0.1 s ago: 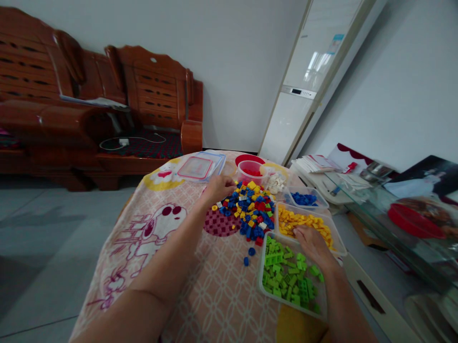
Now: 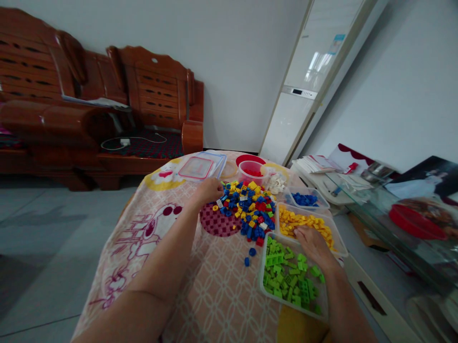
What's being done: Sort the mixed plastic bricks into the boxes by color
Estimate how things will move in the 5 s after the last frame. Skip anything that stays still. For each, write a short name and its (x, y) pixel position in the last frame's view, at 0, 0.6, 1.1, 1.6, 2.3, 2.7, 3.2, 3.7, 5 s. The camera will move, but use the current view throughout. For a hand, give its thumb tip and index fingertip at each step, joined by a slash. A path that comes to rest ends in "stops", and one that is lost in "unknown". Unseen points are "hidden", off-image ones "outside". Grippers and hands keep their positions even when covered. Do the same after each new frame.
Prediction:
yellow square brick: (215, 208) (216, 208) (238, 207) (284, 219) hidden hidden hidden hidden hidden
small yellow brick: hidden hidden hidden hidden hidden (252, 224) (273, 217) (280, 223) hidden
left hand: (220, 194)/(220, 198) (216, 212)/(213, 211) (237, 209)/(238, 209) (282, 226)/(288, 221) (248, 212)/(250, 214) (250, 225)/(252, 223) (271, 220)/(271, 219) (277, 230)/(282, 224) (236, 231)/(233, 230)

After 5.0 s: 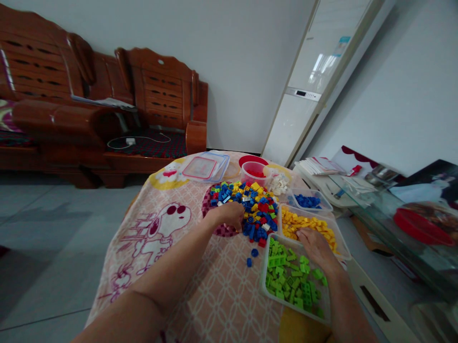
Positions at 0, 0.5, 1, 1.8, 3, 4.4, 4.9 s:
tiny yellow brick: (238, 229) (263, 227) (289, 224) hidden hidden hidden hidden
left hand: (239, 231)/(236, 230) (240, 223)/(244, 227) (284, 229)/(292, 225) (238, 197)/(242, 195) (264, 215)/(267, 214) (238, 216)/(243, 215) (245, 208)/(249, 210)

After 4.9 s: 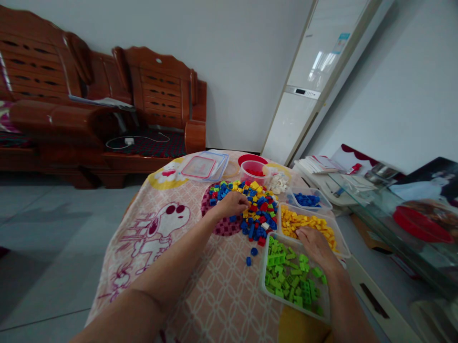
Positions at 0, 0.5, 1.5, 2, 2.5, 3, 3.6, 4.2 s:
small yellow brick: (248, 207) (284, 216) hidden hidden hidden hidden hidden hidden
small yellow brick: hidden hidden hidden hidden (242, 212) (268, 216) (282, 225) hidden
left hand: (244, 207)/(249, 209) (279, 223)/(287, 216) (247, 208)/(250, 209) (234, 205)/(239, 205) (235, 213)/(240, 214) (265, 218)/(267, 218) (278, 228)/(283, 227) (240, 214)/(243, 215)

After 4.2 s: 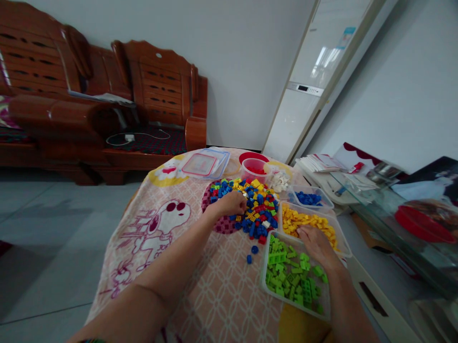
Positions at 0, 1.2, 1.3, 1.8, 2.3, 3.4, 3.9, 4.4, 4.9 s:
small yellow brick: (244, 212) (285, 220) (288, 219) hidden hidden hidden hidden hidden hidden
left hand: (241, 212)/(244, 213) (282, 225)/(287, 220) (283, 225)/(291, 217) (251, 207)/(254, 208) (250, 217)/(253, 217) (279, 223)/(286, 220) (258, 205)/(262, 206) (246, 211)/(255, 210) (245, 215)/(249, 214)

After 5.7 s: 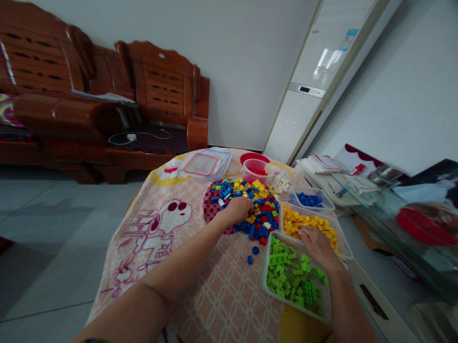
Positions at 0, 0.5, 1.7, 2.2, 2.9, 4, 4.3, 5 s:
left hand: (246, 213)/(250, 214) (246, 214)/(249, 214) (278, 222)/(283, 219) (257, 200)/(260, 200) (252, 210)/(252, 213) (270, 209)/(275, 206) (247, 204)/(249, 206) (245, 210)/(247, 207)

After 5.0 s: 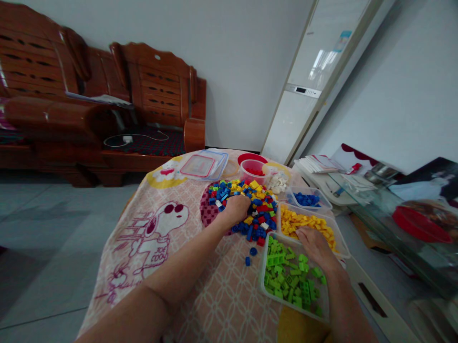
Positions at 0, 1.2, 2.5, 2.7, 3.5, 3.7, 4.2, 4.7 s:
left hand: (243, 211)/(245, 208) (276, 225)/(282, 223) (252, 219)/(251, 218) (254, 213)/(248, 218) (284, 231)/(289, 225) (277, 221)/(282, 216) (251, 222)/(250, 219) (251, 213)/(257, 214)

